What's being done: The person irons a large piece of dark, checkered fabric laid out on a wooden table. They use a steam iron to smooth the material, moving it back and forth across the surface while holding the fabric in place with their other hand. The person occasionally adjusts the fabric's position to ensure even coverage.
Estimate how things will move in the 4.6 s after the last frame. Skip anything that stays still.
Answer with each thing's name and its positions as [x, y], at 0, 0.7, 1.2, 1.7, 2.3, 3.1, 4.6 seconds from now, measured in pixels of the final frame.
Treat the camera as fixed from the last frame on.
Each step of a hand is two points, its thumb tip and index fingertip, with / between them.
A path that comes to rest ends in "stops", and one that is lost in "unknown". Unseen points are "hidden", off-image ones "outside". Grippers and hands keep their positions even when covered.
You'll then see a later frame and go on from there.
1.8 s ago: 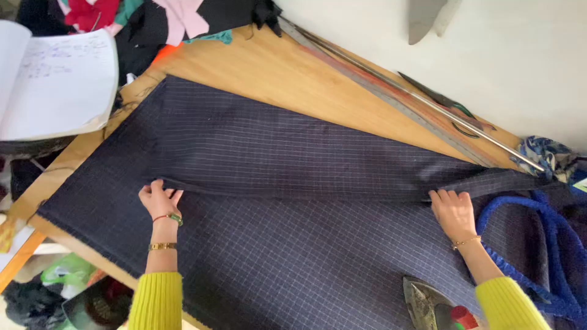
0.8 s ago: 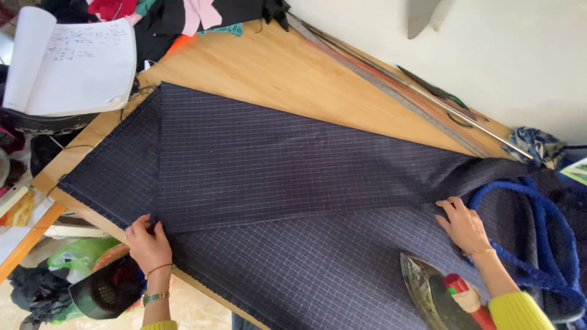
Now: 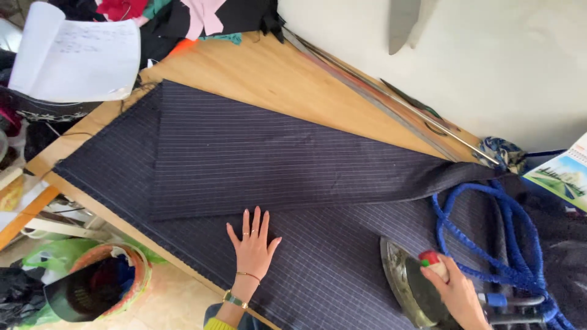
steam iron with red handle and blue hose: [424, 286] [306, 152] [306, 141] [337, 175] [304, 159] [310, 172] [285, 167]
left hand: [282, 237]/[267, 212] [260, 240]/[257, 214] [263, 235]/[257, 215] [277, 244]/[271, 211] [273, 246]/[266, 213] [274, 247]/[267, 213] [305, 243]/[310, 211]
right hand: [424, 272]/[431, 262] [286, 138]/[302, 133] [288, 121]/[307, 126] [322, 176]/[338, 161] [280, 142]/[303, 138] [290, 171]/[306, 157] [436, 141]/[439, 143]

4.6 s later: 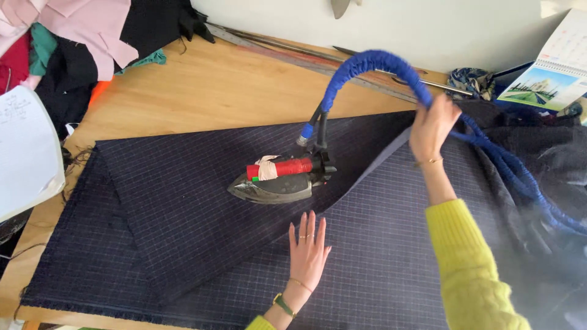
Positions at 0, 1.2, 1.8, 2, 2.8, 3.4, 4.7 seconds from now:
steam iron with red handle and blue hose: [280, 182] [289, 179] [338, 177] [320, 188] [243, 225] [199, 242] [240, 221]
left hand: [330, 249]/[324, 219] [313, 258]/[297, 229] [254, 275]/[227, 258] [218, 285]/[188, 273] [191, 301]/[152, 300] [182, 314]/[140, 320] [185, 315]/[143, 319]
right hand: [424, 103]/[428, 105] [261, 190]/[274, 168] [322, 194]/[331, 171] [303, 207]/[313, 183] [206, 254]/[228, 225] [152, 275]/[178, 245] [207, 253]/[221, 220]

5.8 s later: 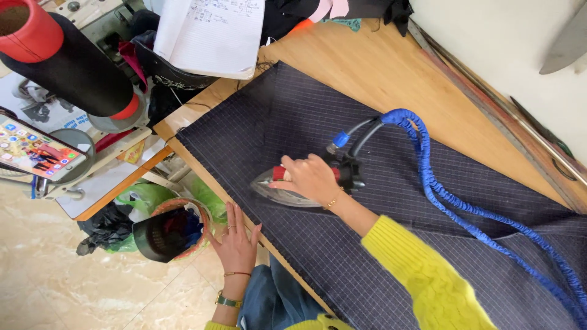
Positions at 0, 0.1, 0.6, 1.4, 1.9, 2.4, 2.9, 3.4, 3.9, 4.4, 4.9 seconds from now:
steam iron with red handle and blue hose: [303, 183] [311, 186] [371, 182] [302, 146] [303, 146] [303, 145] [329, 169] [327, 169] [303, 159] [303, 159] [336, 172]
left hand: [261, 225]/[237, 204] [261, 225]/[236, 204] [286, 220]/[273, 197] [271, 199]/[266, 203] [268, 199]/[267, 197] stops
right hand: [270, 189]/[292, 171] [279, 189]/[299, 167] [348, 174]/[370, 165] [271, 138]/[297, 132] [270, 139]/[298, 132] [274, 137]/[296, 129] [302, 164]/[323, 153] [299, 166]/[318, 152] [273, 155]/[299, 150] [273, 155]/[298, 149] [307, 165]/[328, 157]

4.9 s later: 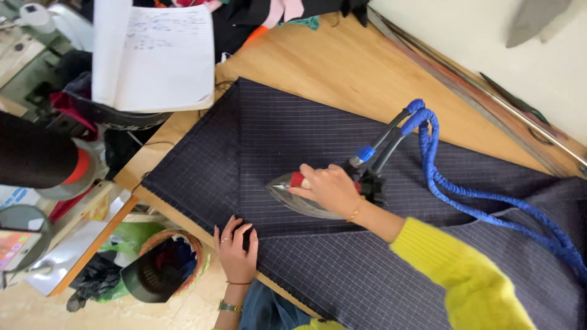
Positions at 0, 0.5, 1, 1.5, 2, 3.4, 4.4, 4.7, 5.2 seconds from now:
steam iron with red handle and blue hose: [321, 192] [389, 190] [347, 164] [282, 128] [279, 125] [283, 160] [283, 160] [291, 173] [330, 199]
right hand: [289, 191]/[310, 178] [368, 190]/[388, 178] [318, 152]/[340, 144] [250, 112]/[273, 85] [248, 108]/[273, 96] [251, 153]/[274, 135] [250, 152]/[272, 138] [258, 170]/[281, 157] [301, 196]/[325, 183]

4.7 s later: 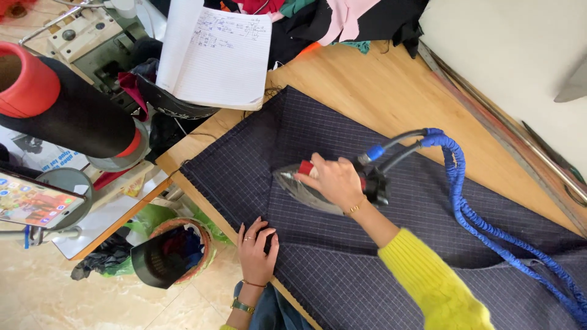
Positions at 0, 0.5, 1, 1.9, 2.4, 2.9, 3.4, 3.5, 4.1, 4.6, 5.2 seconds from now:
steam iron with red handle and blue hose: [326, 186] [360, 218] [333, 141] [382, 174] [418, 211] [419, 212] [417, 214] [417, 214] [400, 232] [354, 231] [325, 228]
left hand: [275, 235]/[275, 232] [276, 235]/[277, 233] [275, 236]/[275, 234] [275, 237]/[276, 235] [273, 236]/[274, 234] [274, 236]/[275, 234] [276, 237]/[275, 234] [276, 237]/[275, 234] [275, 234]/[272, 232] [262, 236]/[260, 230] [253, 236]/[254, 233]
right hand: [295, 177]/[319, 169] [332, 210]/[358, 202] [307, 118]/[334, 114] [358, 165]/[379, 156] [397, 211]/[419, 196] [396, 210]/[417, 197] [394, 213]/[413, 196] [394, 212]/[412, 195] [374, 234]/[394, 218] [324, 241]/[340, 220] [294, 239]/[314, 215]

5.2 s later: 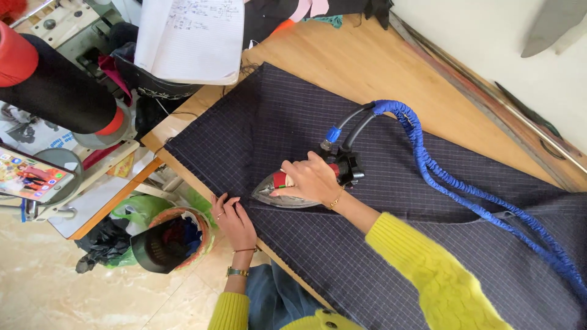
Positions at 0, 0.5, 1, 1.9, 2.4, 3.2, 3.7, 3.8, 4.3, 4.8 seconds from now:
steam iron with red handle and blue hose: [301, 185] [301, 184] [304, 183] [420, 173] [403, 143] [440, 195] [434, 196] [430, 195] [425, 191] [425, 184]
right hand: [272, 197]/[290, 174] [272, 194]/[289, 172] [274, 189]/[292, 172] [399, 150]/[427, 149] [381, 124]/[403, 122] [421, 197]/[441, 182] [414, 205]/[435, 188] [407, 204]/[430, 189] [397, 186]/[425, 181] [402, 176]/[424, 165]

